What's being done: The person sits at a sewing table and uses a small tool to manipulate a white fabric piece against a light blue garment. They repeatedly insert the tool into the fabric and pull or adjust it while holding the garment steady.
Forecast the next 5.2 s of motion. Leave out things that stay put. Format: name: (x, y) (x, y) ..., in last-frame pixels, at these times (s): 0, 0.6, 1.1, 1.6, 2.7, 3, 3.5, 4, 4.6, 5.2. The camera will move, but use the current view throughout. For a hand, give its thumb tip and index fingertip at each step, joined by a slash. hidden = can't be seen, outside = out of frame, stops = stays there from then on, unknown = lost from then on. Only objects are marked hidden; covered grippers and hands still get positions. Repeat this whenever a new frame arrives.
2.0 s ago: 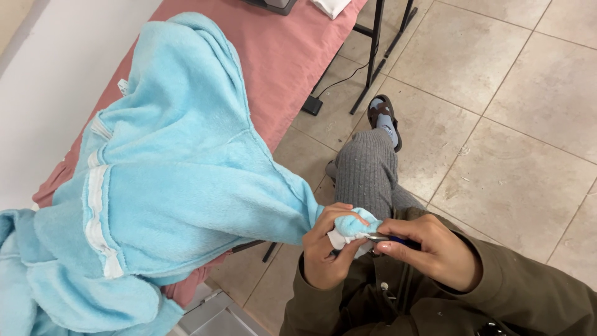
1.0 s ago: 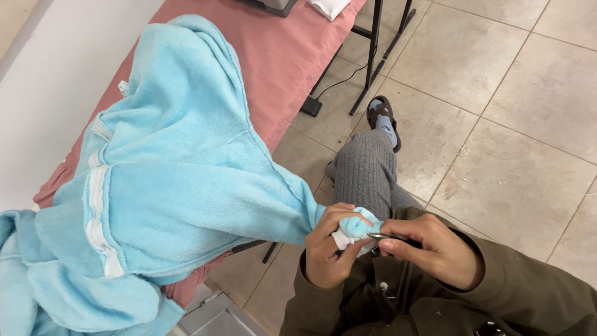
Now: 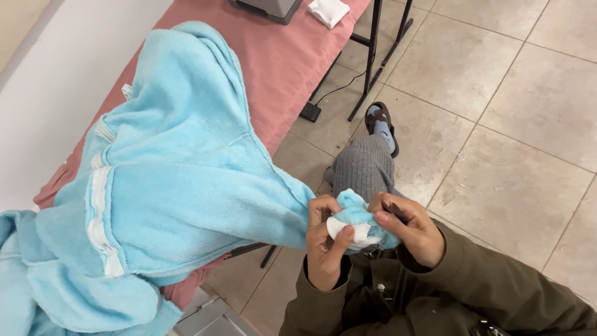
dark-handled thread snips: (395, 212) (404, 185) (385, 195) hidden (398, 177) (389, 190) (425, 177) (382, 208) (397, 183) (379, 218)
white fabric cuff: (347, 231) (353, 221) (332, 222) (318, 215) (340, 206) (330, 196) (326, 218) (344, 214) (344, 225) (336, 213)
left hand: (352, 230)/(355, 224) (361, 221)/(362, 217) (331, 229)/(349, 221) (321, 217)/(337, 212) (318, 206)/(329, 190) (316, 215)/(317, 179) (313, 232)/(328, 201) (346, 222)/(352, 207) (341, 232)/(342, 229) (336, 215)/(347, 219)
right hand: (377, 215)/(379, 224) (382, 184)/(376, 192) (374, 214)/(364, 204) (377, 234)/(373, 225) (378, 192)/(370, 168) (372, 195)/(369, 181) (410, 186)/(398, 175) (363, 208)/(366, 206) (375, 183)/(367, 178) (365, 228)/(355, 218)

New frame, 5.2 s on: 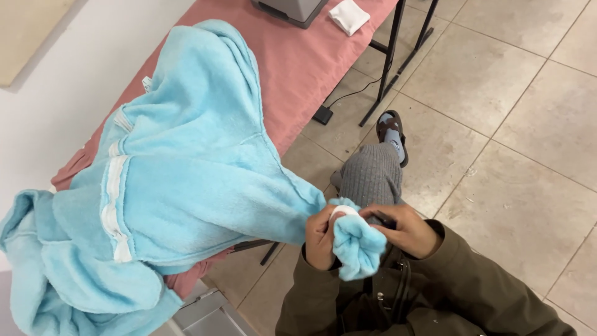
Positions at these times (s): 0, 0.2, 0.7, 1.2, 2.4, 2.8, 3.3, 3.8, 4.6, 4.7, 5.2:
dark-handled thread snips: (383, 221) (381, 225) (388, 194) (403, 200) (423, 207) (413, 206) (408, 213) (401, 231) (372, 214) (372, 214) (406, 255)
white fabric cuff: (341, 212) (344, 210) (363, 205) (376, 209) (391, 214) (387, 213) (391, 211) (385, 228) (371, 237) (374, 243) (374, 224)
left hand: (342, 214)/(352, 219) (349, 214)/(359, 218) (368, 221)/(355, 221) (363, 217)/(356, 226) (360, 211)/(358, 220) (382, 223)/(366, 211) (366, 216)/(365, 214) (384, 237)/(372, 236) (394, 250)/(384, 240) (390, 248)/(386, 236) (382, 241)/(381, 230)
right hand: (368, 230)/(359, 219) (375, 237)/(359, 228) (383, 197)/(382, 191) (385, 196)/(394, 196) (405, 206)/(399, 209) (393, 206)/(389, 206) (391, 215)/(385, 204) (388, 230)/(378, 217) (360, 227)/(353, 225) (358, 228)/(350, 230) (395, 268)/(387, 248)

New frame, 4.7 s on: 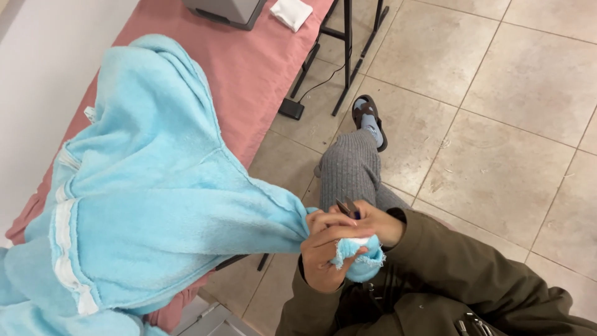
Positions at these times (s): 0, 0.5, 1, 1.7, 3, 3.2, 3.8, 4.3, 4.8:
dark-handled thread snips: (352, 210) (386, 250) (386, 245) (386, 243) (388, 249) (388, 251) (394, 255) (388, 221) (392, 224)
white fabric cuff: (355, 241) (350, 224) (352, 224) (354, 225) (355, 224) (354, 224) (356, 220) (367, 230) (366, 232)
left hand: (370, 246)/(364, 235) (361, 240)/(358, 230) (364, 238)/(361, 230) (364, 242)/(363, 234) (364, 248)/(364, 237) (364, 251)/(364, 238) (366, 251)/(363, 240) (356, 242)/(350, 238) (359, 244)/(349, 240)
right hand: (339, 227)/(332, 229) (377, 265)/(367, 245) (377, 258)/(372, 247) (379, 250)/(379, 258) (377, 260)/(376, 258) (377, 260)/(376, 260) (387, 266)/(382, 255) (368, 247)/(358, 232) (371, 240)/(364, 229)

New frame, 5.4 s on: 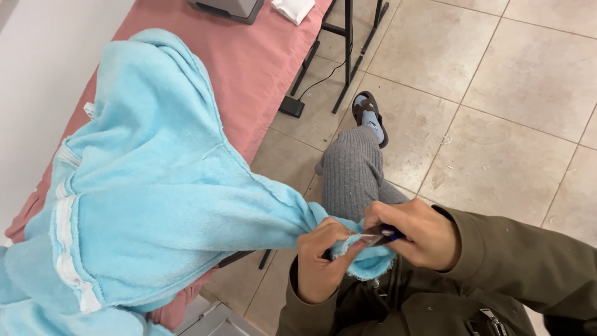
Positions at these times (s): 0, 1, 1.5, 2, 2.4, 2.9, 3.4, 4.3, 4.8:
dark-handled thread snips: (383, 234) (404, 207) (393, 248) (393, 244) (394, 242) (394, 245) stops
white fabric cuff: (359, 239) (355, 219) (355, 218) (356, 218) (358, 218) (359, 219) (366, 215) stops
left hand: (365, 243)/(354, 239) (366, 246)/(355, 235) (366, 242)/(358, 228) (368, 240)/(361, 227) (368, 241)/(363, 229) (365, 243)/(364, 235) (365, 244)/(361, 241) (367, 246)/(366, 240) (369, 246)/(369, 241)
right hand: (388, 241)/(370, 226) (389, 226)/(382, 202) (383, 262)/(373, 242) (383, 257)/(373, 243) (383, 252)/(375, 246) (383, 254)/(369, 246) (384, 261)/(383, 250) (387, 259)/(381, 243) (388, 257)/(386, 250)

